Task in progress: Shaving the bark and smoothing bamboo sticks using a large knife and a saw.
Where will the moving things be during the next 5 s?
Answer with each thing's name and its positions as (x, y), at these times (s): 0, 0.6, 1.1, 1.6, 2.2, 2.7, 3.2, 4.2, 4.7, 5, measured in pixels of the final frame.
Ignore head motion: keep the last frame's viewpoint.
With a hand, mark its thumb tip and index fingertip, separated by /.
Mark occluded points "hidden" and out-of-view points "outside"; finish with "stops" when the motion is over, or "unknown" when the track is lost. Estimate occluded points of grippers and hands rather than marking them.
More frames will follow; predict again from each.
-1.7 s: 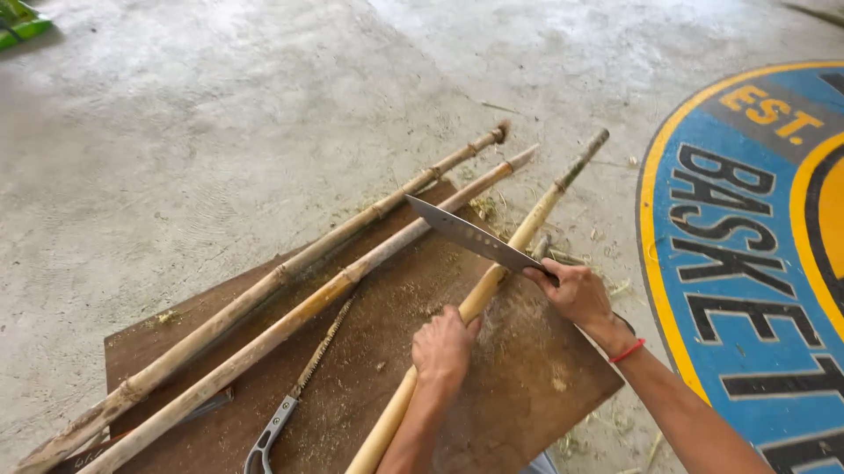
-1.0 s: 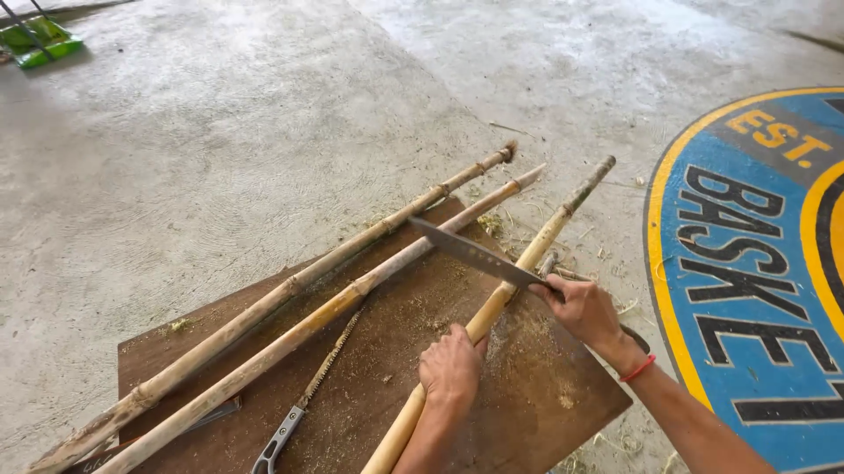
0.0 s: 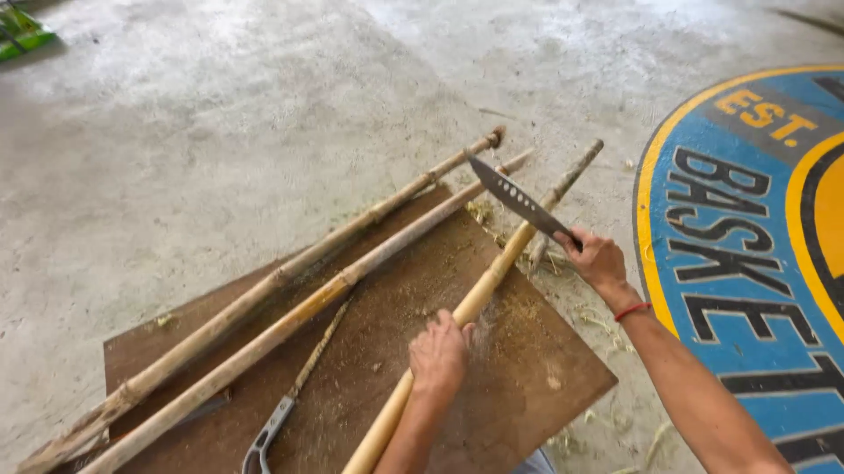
large knife with perforated blade: (531, 211) (552, 211) (542, 213) (530, 222) (497, 263) (502, 256) (515, 256) (518, 255) (517, 248) (543, 218)
left hand: (472, 327)/(448, 337) (465, 343)/(444, 343) (460, 348)/(439, 353) (460, 351)/(437, 353) (459, 353)/(435, 359) (458, 359)/(432, 364) (453, 364)/(430, 366) (459, 353)/(428, 364) (458, 357)/(428, 371) (454, 363)/(425, 378)
right hand: (555, 237)/(568, 243) (561, 238)/(569, 241) (557, 245)/(563, 242) (553, 250)/(563, 257) (536, 282)/(544, 291) (538, 278)/(546, 283) (546, 275)/(555, 280) (546, 269)/(555, 272) (549, 269)/(554, 271) (563, 249)/(570, 251)

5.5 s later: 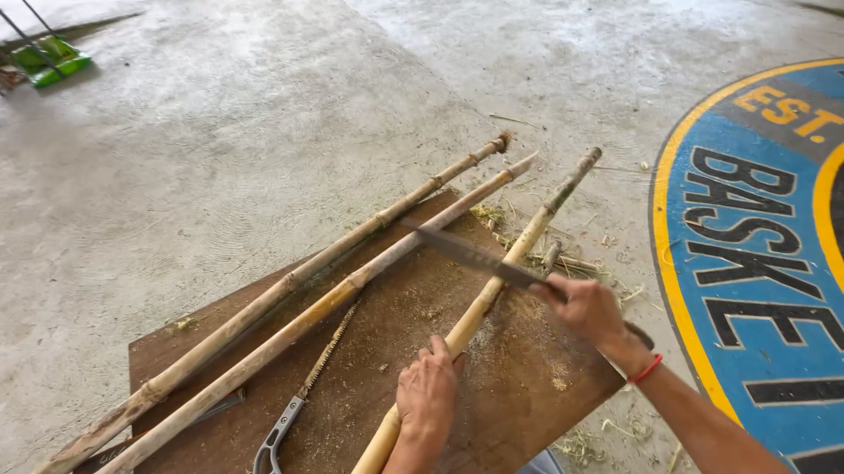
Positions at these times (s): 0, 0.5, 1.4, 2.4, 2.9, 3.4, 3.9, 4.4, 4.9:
large knife with perforated blade: (501, 270) (511, 278) (545, 233) (534, 230) (537, 223) (529, 244) (532, 234) (538, 227) (529, 232)
right hand: (542, 287)/(553, 298) (545, 287)/(550, 291) (574, 264)/(581, 268) (558, 261)/(566, 267) (565, 258)/(571, 259) (556, 271)/(560, 275) (563, 266)/(569, 271) (570, 259)/(575, 263) (556, 266)/(563, 271)

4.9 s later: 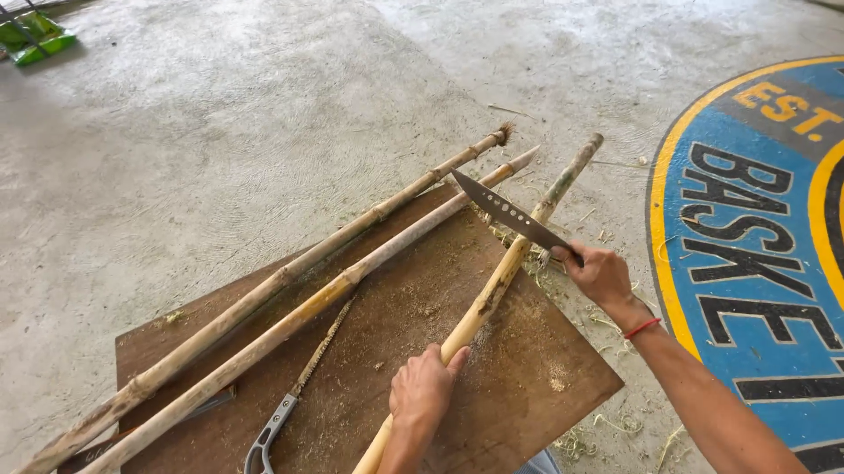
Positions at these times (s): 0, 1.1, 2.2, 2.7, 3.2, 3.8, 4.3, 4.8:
large knife with perforated blade: (525, 225) (548, 210) (526, 243) (553, 216) (513, 278) (541, 231) (537, 231) (547, 220)
left hand: (467, 352)/(439, 367) (459, 368)/(428, 373) (432, 362)/(432, 357) (440, 364)/(433, 360) (461, 362)/(438, 361) (461, 364)/(436, 368) (458, 367)/(436, 369) (457, 371)/(432, 372)
right hand: (552, 260)/(559, 264) (575, 235)/(584, 240) (560, 277)/(568, 281) (577, 252)/(584, 254) (552, 299)/(563, 304) (574, 268)/(583, 274) (564, 264)/(574, 271) (574, 254)/(581, 260)

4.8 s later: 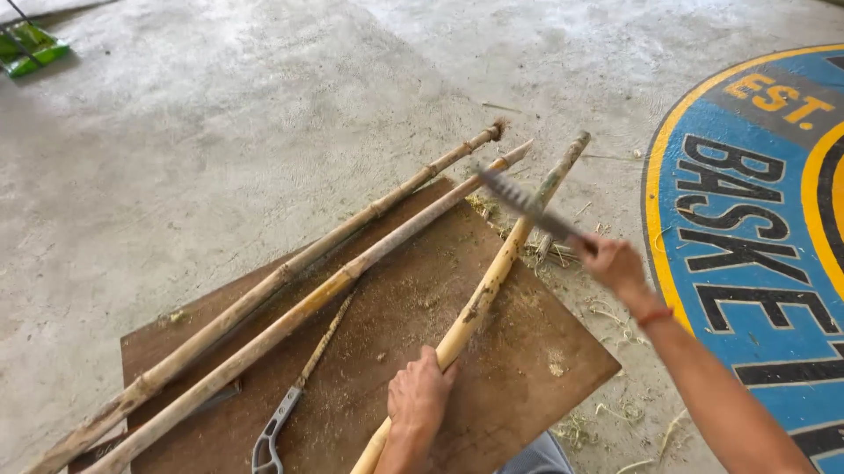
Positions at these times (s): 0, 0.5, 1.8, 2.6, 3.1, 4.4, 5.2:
large knife with perforated blade: (541, 217) (499, 278) (540, 218) (485, 282) (503, 278) (524, 247) (503, 271)
left hand: (455, 364)/(431, 365) (450, 353)/(434, 362) (440, 375)/(415, 374) (429, 398)/(408, 377) (435, 398)/(414, 391) (447, 357)/(423, 374) (450, 365)/(425, 378)
right hand: (567, 249)/(574, 256) (536, 292)/(542, 299) (563, 250)/(564, 254) (527, 290)/(537, 291) (537, 288)/(548, 288) (558, 272)/(559, 274) (547, 280)/(555, 286)

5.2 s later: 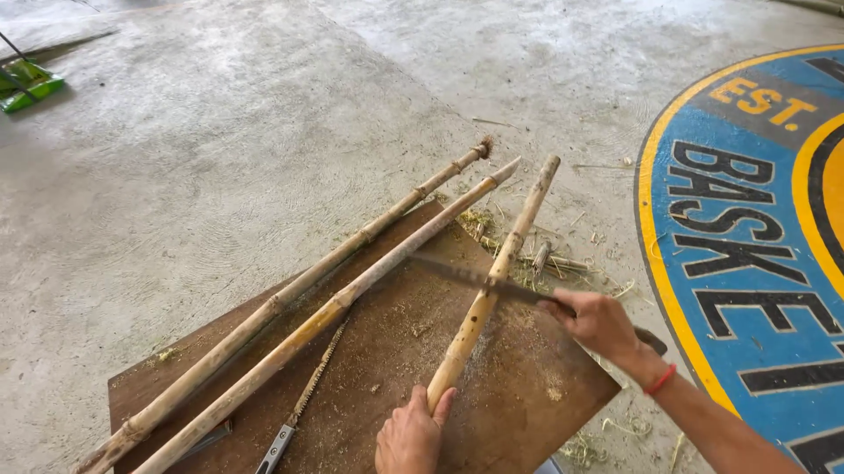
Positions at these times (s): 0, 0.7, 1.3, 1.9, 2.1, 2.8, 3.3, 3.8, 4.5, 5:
large knife with perforated blade: (501, 287) (512, 264) (514, 243) (502, 276) (524, 244) (505, 280) (515, 273) (490, 310) (538, 243) (529, 252)
left hand: (450, 391)/(425, 405) (445, 395)/(421, 412) (444, 401)/(417, 415) (441, 408)/(416, 414) (438, 406)/(415, 408) (443, 403)/(418, 410) (444, 406)/(420, 410) (440, 408)/(419, 397) (437, 413)/(417, 399) (435, 418)/(413, 397)
right hand: (547, 295)/(555, 300) (548, 283)/(558, 291) (548, 277)/(554, 280) (545, 291)/(554, 296) (555, 273)/(566, 279) (542, 304)/(553, 309) (548, 294)/(552, 291) (541, 323)/(552, 321) (563, 280)/(573, 279) (554, 304)/(560, 303)

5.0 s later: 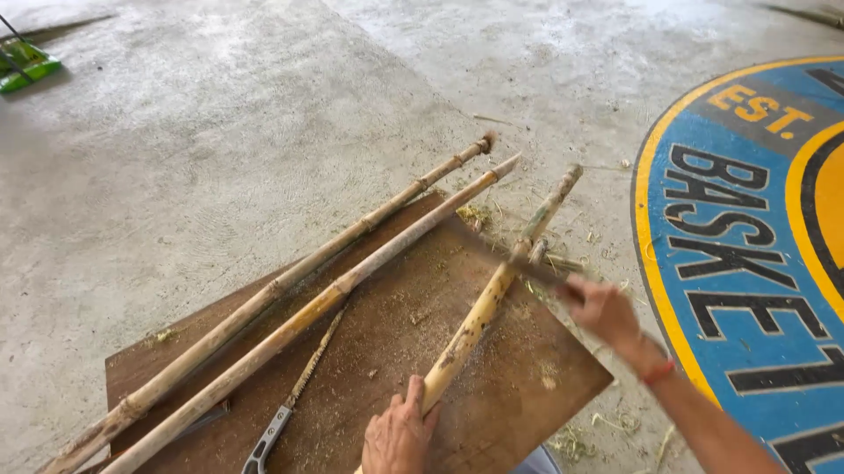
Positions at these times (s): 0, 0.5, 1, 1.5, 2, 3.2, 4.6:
large knife with perforated blade: (531, 248) (530, 251) (495, 303) (545, 235) (546, 230) (523, 268) (543, 229)
left hand: (435, 406)/(414, 385) (434, 405)/(415, 385) (442, 392)/(419, 393) (433, 388)/(415, 397) (437, 407)/(412, 406) (439, 407)/(416, 405) (449, 396)/(420, 399)
right hand: (554, 298)/(560, 299) (560, 282)/(566, 278) (548, 325)/(549, 328) (573, 269)/(584, 269) (577, 266)/(585, 268) (548, 299)/(563, 307) (570, 267)/(579, 270)

